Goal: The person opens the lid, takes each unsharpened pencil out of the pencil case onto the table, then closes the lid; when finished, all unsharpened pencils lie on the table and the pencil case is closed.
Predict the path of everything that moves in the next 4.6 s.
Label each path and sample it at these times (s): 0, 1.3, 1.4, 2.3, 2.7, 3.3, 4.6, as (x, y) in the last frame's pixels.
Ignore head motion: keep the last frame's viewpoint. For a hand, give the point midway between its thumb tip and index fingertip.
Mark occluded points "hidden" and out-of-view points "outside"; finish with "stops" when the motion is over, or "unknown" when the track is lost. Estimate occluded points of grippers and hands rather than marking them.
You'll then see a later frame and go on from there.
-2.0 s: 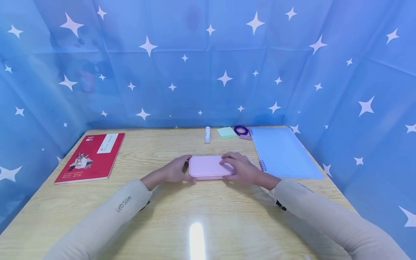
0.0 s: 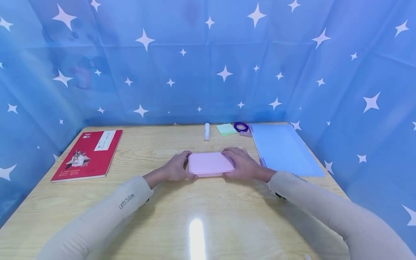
right hand: (227, 164) (227, 164) (228, 164) (240, 137) (240, 149) (237, 157) (237, 157)

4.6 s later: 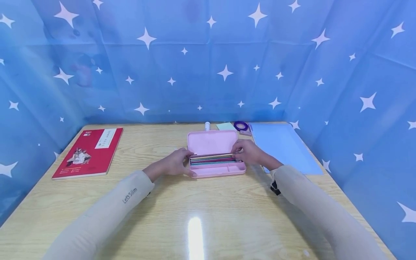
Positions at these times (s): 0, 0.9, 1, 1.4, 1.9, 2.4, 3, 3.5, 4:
yellow pencil: (214, 155) (217, 154) (218, 154) (225, 166) (223, 178) stops
right hand: (237, 156) (243, 154) (245, 154) (253, 164) (251, 176) (252, 178) stops

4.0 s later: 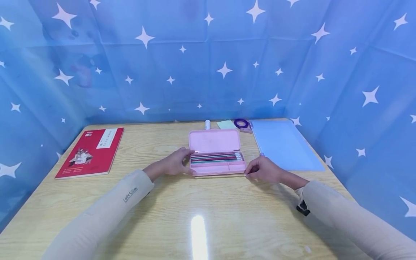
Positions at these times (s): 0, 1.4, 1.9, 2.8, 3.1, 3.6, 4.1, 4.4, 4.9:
green pencil: hidden (216, 161) (216, 161) (216, 161) (217, 159) (219, 159) (228, 161) (234, 165) (232, 176)
right hand: (251, 177) (242, 159) (243, 161) (243, 160) (244, 158) (247, 157) (257, 159) (264, 163) (261, 173)

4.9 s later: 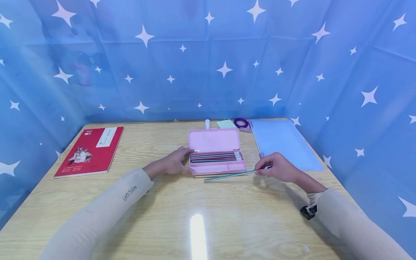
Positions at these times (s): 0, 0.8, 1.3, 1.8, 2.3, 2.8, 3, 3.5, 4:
green pencil: (231, 176) (227, 178) (223, 178) stops
right hand: (261, 172) (257, 177) (253, 178) (254, 176) (255, 176) (249, 163) (246, 158) (240, 155) (239, 156)

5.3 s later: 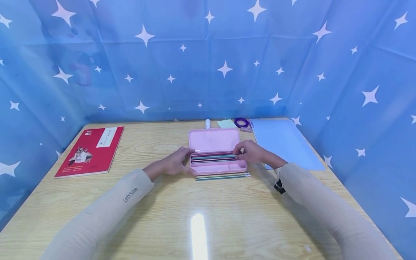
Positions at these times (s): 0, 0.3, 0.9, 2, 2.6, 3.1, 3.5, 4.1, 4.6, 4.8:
blue pencil: (216, 157) (217, 157) (220, 161) (224, 180) stops
right hand: (240, 157) (241, 157) (248, 160) (250, 177) (252, 176) (253, 178) (254, 178) (253, 178) (252, 178) (252, 174)

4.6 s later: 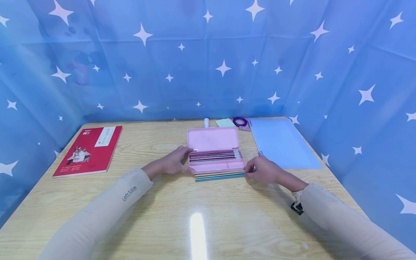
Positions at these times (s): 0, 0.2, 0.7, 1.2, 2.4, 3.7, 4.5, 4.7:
red pencil: hidden hidden (215, 154) (215, 154) (215, 156) (215, 156) (217, 160) (222, 163)
right hand: (251, 176) (250, 173) (244, 161) (238, 153) (236, 154) (236, 155) (245, 160) (248, 163)

